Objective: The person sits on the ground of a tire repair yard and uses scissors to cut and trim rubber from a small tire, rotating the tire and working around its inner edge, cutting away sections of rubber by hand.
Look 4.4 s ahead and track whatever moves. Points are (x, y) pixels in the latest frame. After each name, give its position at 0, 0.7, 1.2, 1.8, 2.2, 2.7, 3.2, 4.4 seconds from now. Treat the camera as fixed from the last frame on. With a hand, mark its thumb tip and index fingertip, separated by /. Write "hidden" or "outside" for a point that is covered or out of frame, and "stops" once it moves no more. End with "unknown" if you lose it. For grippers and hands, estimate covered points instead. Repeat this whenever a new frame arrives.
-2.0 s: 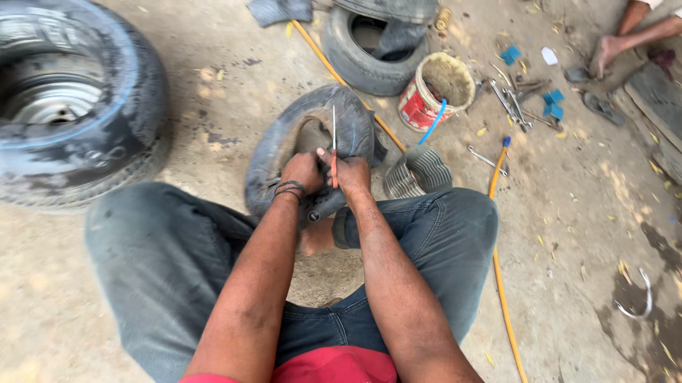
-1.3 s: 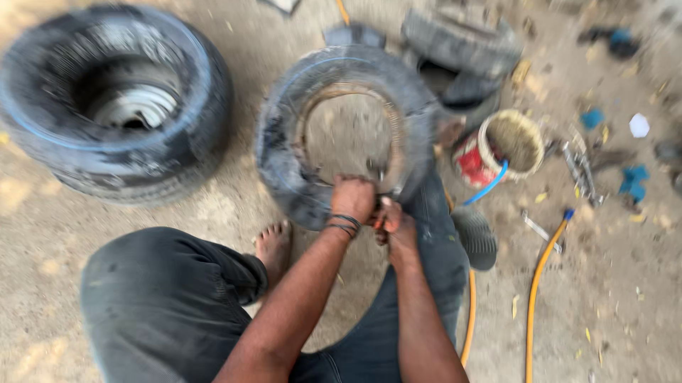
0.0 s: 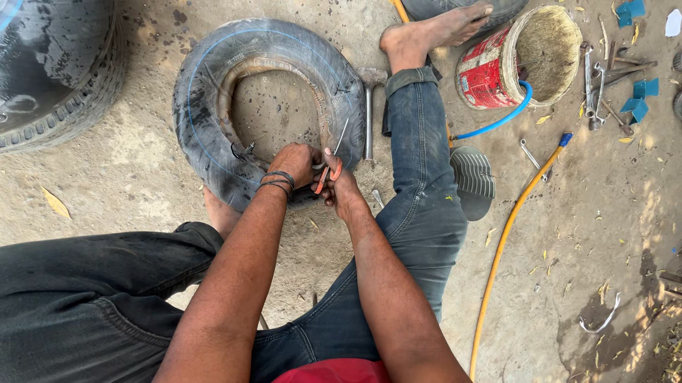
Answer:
grey rubber inner tube: (269, 112) (267, 113) (265, 114) (264, 116) (271, 94) (276, 104) (277, 104) (277, 109)
left hand: (312, 170)/(317, 160) (305, 172)/(316, 165) (303, 169)/(314, 163) (304, 172)/(311, 165) (300, 145)/(303, 138) (316, 165)/(316, 158) (313, 165)/(316, 159) (311, 171)/(315, 169)

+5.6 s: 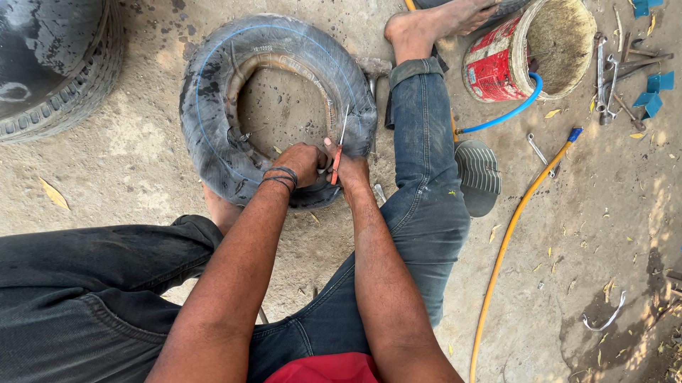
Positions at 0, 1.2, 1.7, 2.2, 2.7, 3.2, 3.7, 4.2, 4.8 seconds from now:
grey rubber inner tube: (278, 110) (265, 99) (266, 100) (266, 103) (268, 110) (268, 107) (268, 89) (269, 108) (262, 112)
orange-handled scissors: (340, 149) (327, 151) (330, 150) (330, 152) (333, 150) (329, 141) (318, 148) (329, 151) (324, 152)
left hand: (312, 173)/(323, 169) (312, 160)/(311, 154) (311, 166)/(312, 160) (307, 166)/(312, 161) (307, 167)/(315, 160) (288, 158)/(296, 149) (302, 145)/(306, 132) (314, 155)/(311, 149) (302, 155)/(303, 150)
right hand: (325, 141)/(330, 158) (325, 140)/(318, 171) (325, 141)/(319, 172) (321, 143)/(322, 171) (323, 139)/(319, 167) (317, 133)/(315, 155) (311, 139)/(307, 165) (316, 140)/(313, 167) (310, 144)/(310, 164)

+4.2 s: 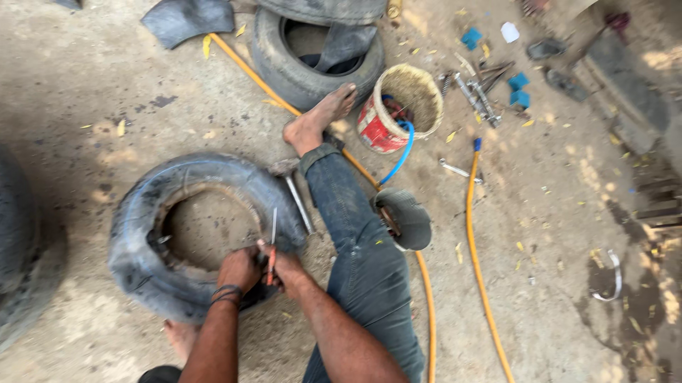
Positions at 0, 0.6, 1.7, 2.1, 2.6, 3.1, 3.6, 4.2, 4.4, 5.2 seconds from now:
grey rubber inner tube: (207, 236) (202, 242) (199, 235) (196, 245) (203, 242) (204, 243) (202, 245) (205, 240) (205, 241) (203, 251)
left hand: (263, 258)/(260, 253) (254, 262)/(254, 257) (265, 255)/(262, 257) (269, 256)/(263, 260) (266, 266)/(260, 263) (263, 267)/(261, 265) (263, 266)/(261, 263) (272, 269)/(263, 265) (264, 270)/(262, 267) (268, 278)/(264, 274)

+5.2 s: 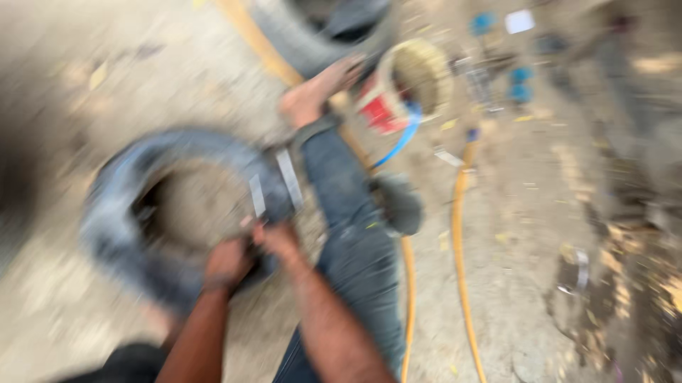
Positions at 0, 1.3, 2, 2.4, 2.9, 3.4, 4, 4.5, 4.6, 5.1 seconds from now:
grey rubber inner tube: (188, 218) (184, 199) (187, 199) (188, 201) (190, 202) (190, 203) (189, 206) (174, 182) (178, 182) (182, 191)
orange-handled scissors: (259, 220) (256, 218) (260, 216) (261, 216) (262, 215) (263, 215) (262, 218) (254, 205) (249, 217) (253, 220)
left hand: (253, 251)/(249, 246) (247, 235)/(245, 226) (248, 240)/(250, 231) (243, 241)/(250, 231) (245, 244)/(254, 234) (245, 246)/(254, 236) (249, 251)/(256, 239) (206, 228)/(215, 216) (215, 232)/(221, 219) (241, 231)/(244, 220)
right hand: (246, 220)/(255, 235) (241, 216)/(249, 240) (246, 216)/(257, 239) (246, 217)/(257, 233) (247, 216)/(257, 233) (246, 216)/(264, 237) (246, 222)/(267, 240) (244, 204)/(251, 229) (239, 212)/(246, 240) (242, 216)/(251, 242)

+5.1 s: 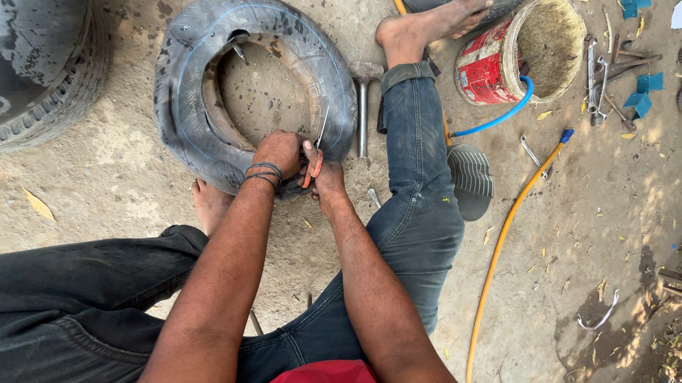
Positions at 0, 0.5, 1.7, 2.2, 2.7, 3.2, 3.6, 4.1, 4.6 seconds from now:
grey rubber inner tube: (256, 97) (256, 98) (257, 101) (250, 117) (251, 118) (251, 116) (253, 85) (252, 93) (253, 96)
left hand: (299, 157)/(305, 148) (300, 164)/(297, 156) (295, 166)/(305, 158) (293, 175)/(296, 163) (292, 177)/(297, 167) (292, 170)/(298, 157) (295, 144)/(295, 132) (302, 155)/(308, 145) (302, 152)/(309, 141)
right hand: (309, 143)/(307, 172) (312, 141)/(308, 171) (306, 143)/(309, 161) (305, 142)/(310, 166) (302, 147)/(310, 174) (310, 135)/(314, 158) (307, 134)/(304, 159) (311, 137)/(306, 164) (312, 137)/(309, 163)

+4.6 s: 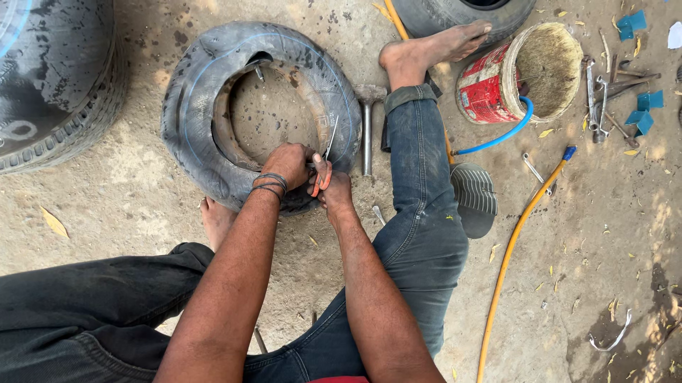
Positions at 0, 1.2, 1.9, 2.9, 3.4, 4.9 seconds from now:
grey rubber inner tube: (261, 117) (262, 124) (262, 126) (251, 106) (258, 117) (254, 134)
left hand: (308, 170)/(315, 160) (306, 179)/(314, 175) (306, 185)/(314, 179) (278, 163)/(286, 154) (302, 178)/(304, 168) (301, 187)/(302, 179)

